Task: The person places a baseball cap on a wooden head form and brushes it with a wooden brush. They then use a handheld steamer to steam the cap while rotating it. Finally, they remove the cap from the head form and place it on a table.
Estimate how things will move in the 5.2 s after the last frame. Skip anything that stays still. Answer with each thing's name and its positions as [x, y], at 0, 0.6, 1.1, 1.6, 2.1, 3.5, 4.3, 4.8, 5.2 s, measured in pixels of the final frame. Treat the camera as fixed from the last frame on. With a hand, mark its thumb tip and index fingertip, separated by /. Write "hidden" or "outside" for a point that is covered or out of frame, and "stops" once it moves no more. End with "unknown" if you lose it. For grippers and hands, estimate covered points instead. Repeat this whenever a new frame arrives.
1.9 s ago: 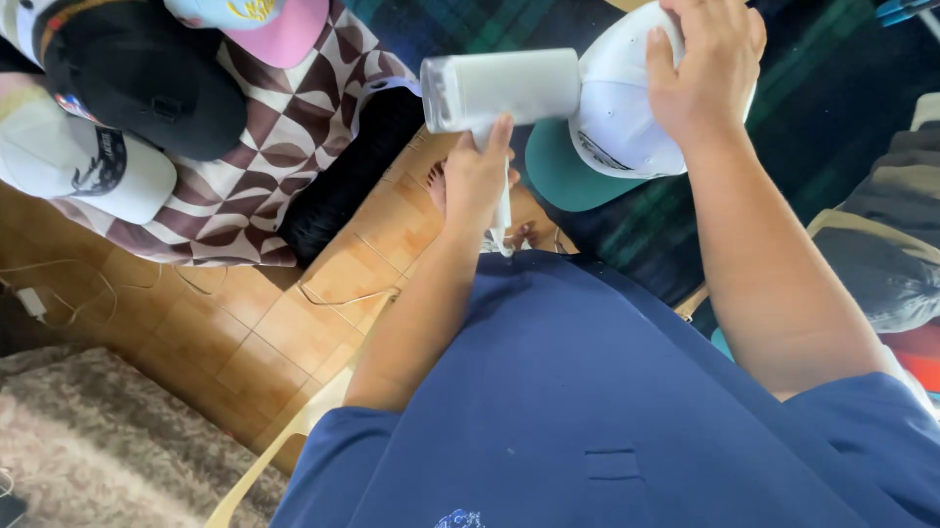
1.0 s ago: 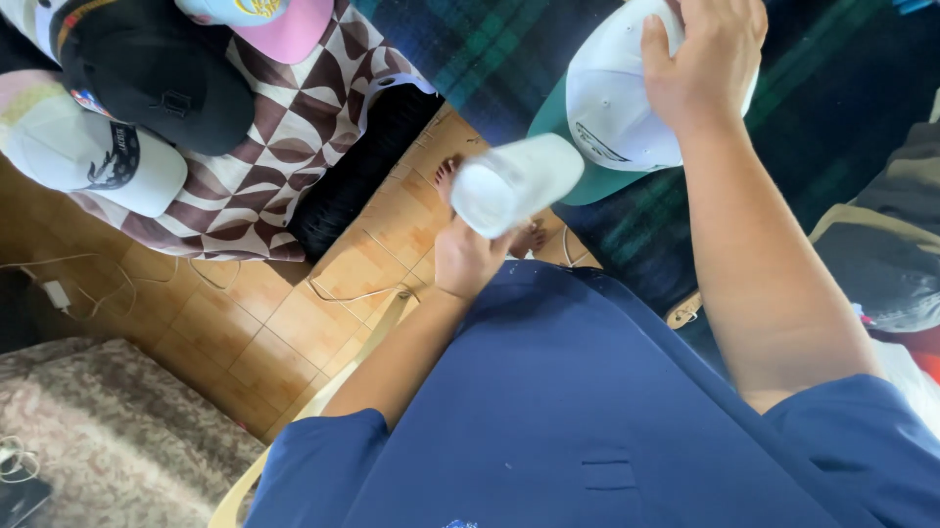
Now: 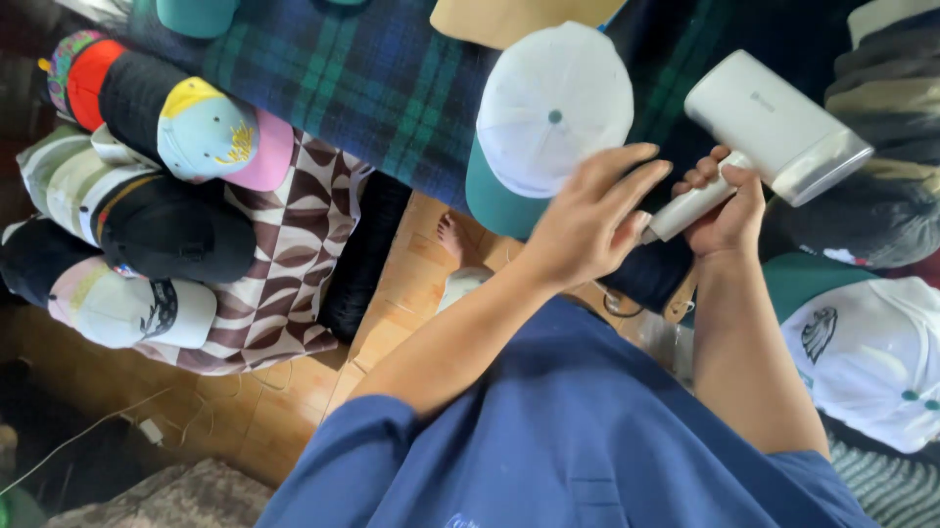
white baseball cap with green brim: [546, 129] [546, 129] [559, 141] [569, 147] [554, 141] [536, 82] [532, 81] [537, 79] [529, 71]
white handheld steamer: [767, 139] [695, 143] [704, 148] stops
left hand: [639, 212]/[660, 168] [468, 164]/[463, 151] [490, 148]/[498, 165] [498, 162]/[502, 177] [493, 161]/[496, 170] [497, 70]/[528, 37] [536, 58]/[562, 41] [526, 63]/[545, 38] [500, 44]/[539, 34]
right hand: [725, 173]/[714, 156] [677, 172]/[690, 174] [611, 195]/[611, 186] [600, 202]/[597, 197] [585, 209]/[584, 206] [628, 131]/[640, 94] [620, 114]/[634, 75] [624, 106]/[634, 70] [619, 94]/[630, 67]

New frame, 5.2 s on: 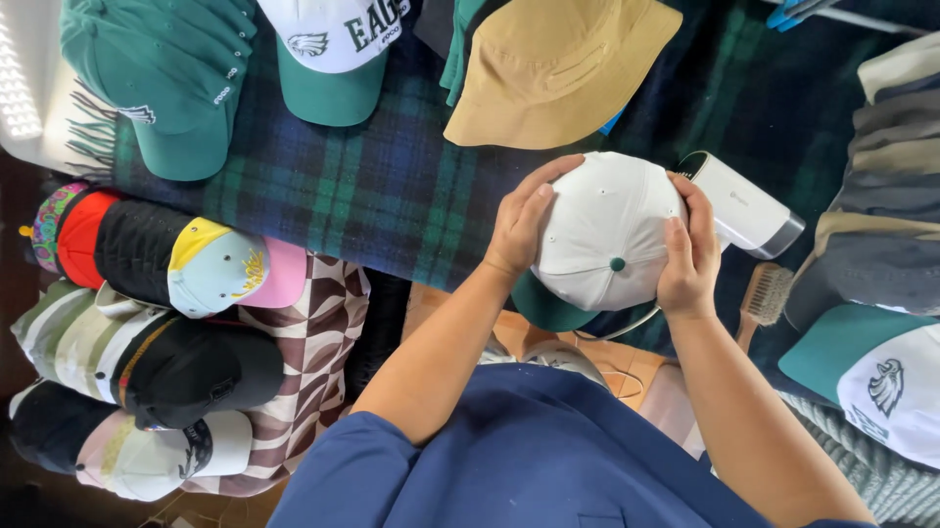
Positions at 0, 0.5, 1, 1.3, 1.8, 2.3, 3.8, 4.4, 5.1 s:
left hand: [545, 183]/[578, 159] [591, 169]/[614, 158] [558, 148]/[610, 159] [516, 193]/[559, 171] [517, 212]/[541, 178] [511, 223]/[521, 205] [517, 242]/[534, 248] [514, 234]/[534, 240] [517, 241]/[527, 248]
right hand: [675, 217]/[678, 181] [684, 212]/[676, 171] [681, 210]/[663, 175] [686, 214]/[657, 177] [690, 225]/[667, 187] [671, 256]/[664, 242] [627, 269]/[606, 262] [628, 271]/[619, 281] [625, 278]/[615, 284]

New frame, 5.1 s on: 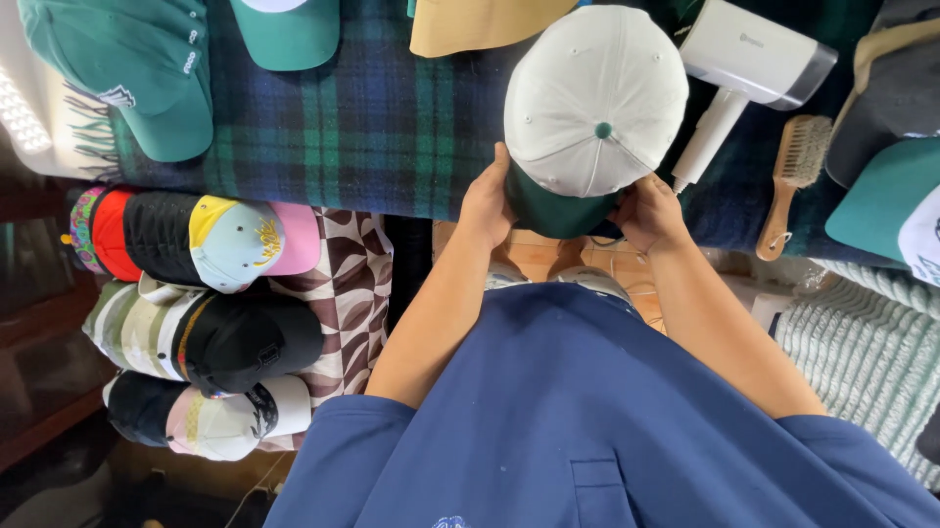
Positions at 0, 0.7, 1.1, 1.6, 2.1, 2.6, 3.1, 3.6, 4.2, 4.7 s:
left hand: [503, 147]/[521, 157] [515, 197]/[518, 199] [550, 192]/[532, 167] [559, 198]/[493, 145] [557, 197]/[493, 134] [524, 180]/[493, 121] [511, 82]/[514, 47] [586, 61]/[570, 12] [536, 22]/[556, 17] [513, 42]/[555, 18]
right hand: [635, 171]/[625, 180] [617, 189]/[610, 182] [582, 197]/[596, 183] [572, 201]/[649, 134] [579, 196]/[627, 149] [648, 161]/[657, 134] [689, 74]/[680, 32] [637, 66]/[654, 8] [654, 36]/[643, 25] [676, 37]/[641, 27]

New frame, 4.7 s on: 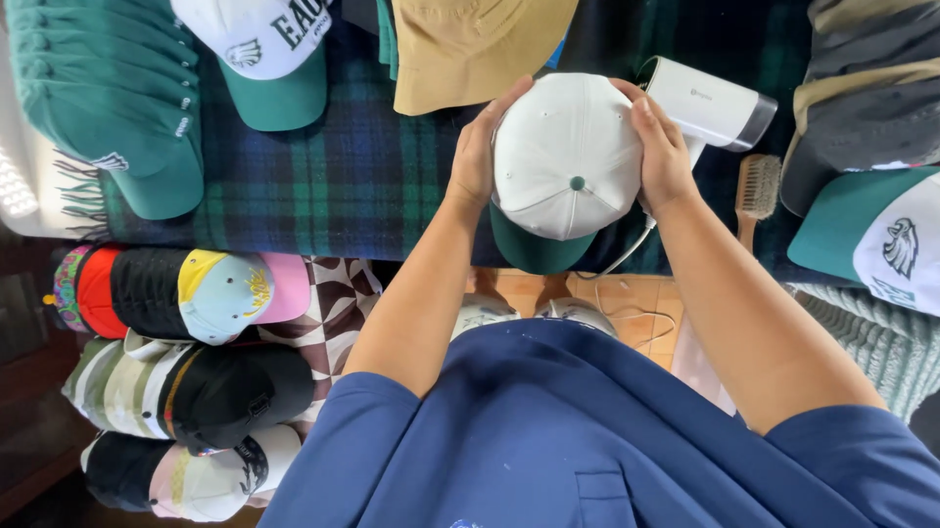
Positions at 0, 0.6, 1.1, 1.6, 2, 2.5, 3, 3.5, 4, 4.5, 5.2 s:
white baseball cap with green brim: [562, 170] [568, 153] [563, 175] [562, 164] [563, 165] [561, 161] [567, 169] [566, 172] [576, 165] [596, 149] [603, 137]
left hand: [494, 107]/[530, 85] [488, 117]/[520, 86] [478, 155]/[492, 134] [476, 153]/[479, 144] [484, 151]/[481, 145] [481, 147]/[483, 141] [477, 130]/[501, 120] [477, 131]/[502, 114] [465, 158]/[470, 132] [463, 128]/[483, 93] [439, 100]/[472, 73]
right hand: [637, 101]/[606, 90] [652, 109]/[610, 82] [638, 168]/[627, 149] [648, 154]/[634, 155] [652, 151]/[636, 151] [652, 160]/[630, 155] [663, 144]/[625, 143] [663, 141]/[625, 142] [676, 166]/[674, 114] [704, 169]/[728, 98] [670, 174]/[691, 112]

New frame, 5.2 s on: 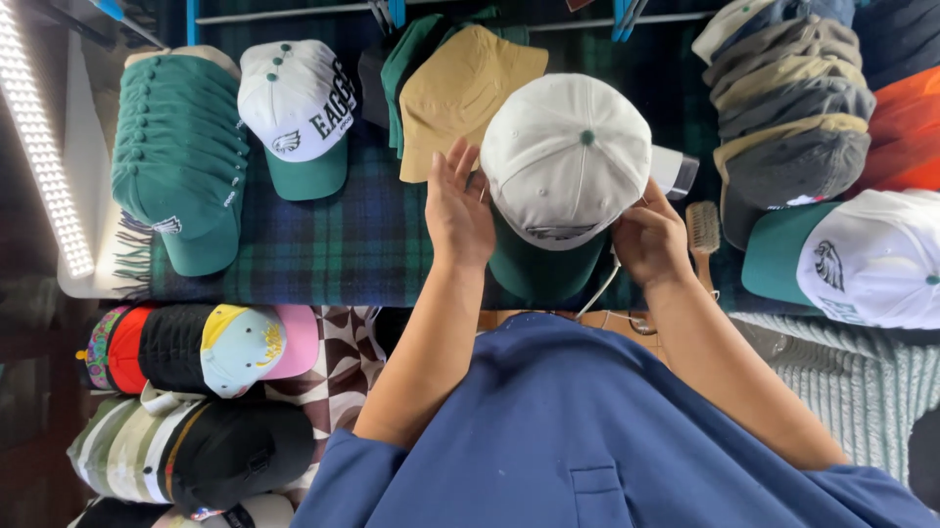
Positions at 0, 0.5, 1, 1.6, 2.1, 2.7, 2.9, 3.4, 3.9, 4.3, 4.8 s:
white baseball cap with green brim: [562, 182] [566, 168] [569, 154] [576, 191] [592, 213] [567, 245] [563, 252] [575, 255] [575, 199] [478, 190] [552, 197]
left hand: [433, 153]/[458, 139] [480, 192]/[474, 168] [491, 190]/[499, 151] [482, 196]/[489, 168] [512, 241]/[464, 164] [459, 256]/[472, 248] [481, 252]/[502, 232] [477, 205]/[514, 194] [482, 213]/[482, 178] [485, 186]/[502, 171] [523, 211]/[538, 203]
right hand: [623, 211]/[631, 165] [643, 180]/[628, 155] [657, 187]/[622, 181] [693, 189]/[692, 140] [705, 195]/[693, 147] [695, 196]/[652, 180] [693, 207]/[637, 200] [692, 224]/[626, 194] [669, 178]/[612, 185] [641, 223]/[616, 235] [587, 228]/[560, 241]

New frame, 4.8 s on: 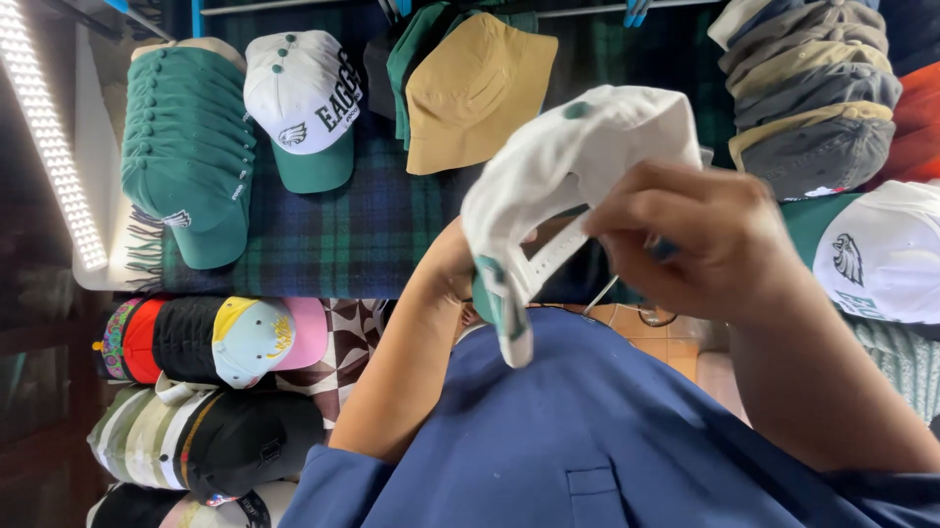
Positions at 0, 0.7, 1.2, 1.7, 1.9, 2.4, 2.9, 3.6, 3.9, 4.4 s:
white baseball cap with green brim: [566, 191] [633, 274] [551, 182] [520, 230] [531, 225] [530, 242] [538, 238] [562, 219] [557, 227] [546, 216]
left hand: [534, 205]/[550, 197] [545, 214]/[549, 200] [457, 209]/[422, 174] [480, 273]/[441, 251] [504, 274]/[475, 264] [533, 286]/[500, 279] [500, 234]/[467, 221] [513, 191]/[486, 175] [484, 192]/[493, 170] [487, 157]/[507, 140]
right hand: [603, 224]/[575, 238] [733, 243]/[710, 224] [622, 192]/[607, 168] [580, 220]/[585, 184] [590, 194]/[586, 166] [530, 224]/[498, 203] [538, 220]/[510, 203] [619, 162]/[596, 139] [617, 153]/[584, 138] [616, 133]/[574, 137]

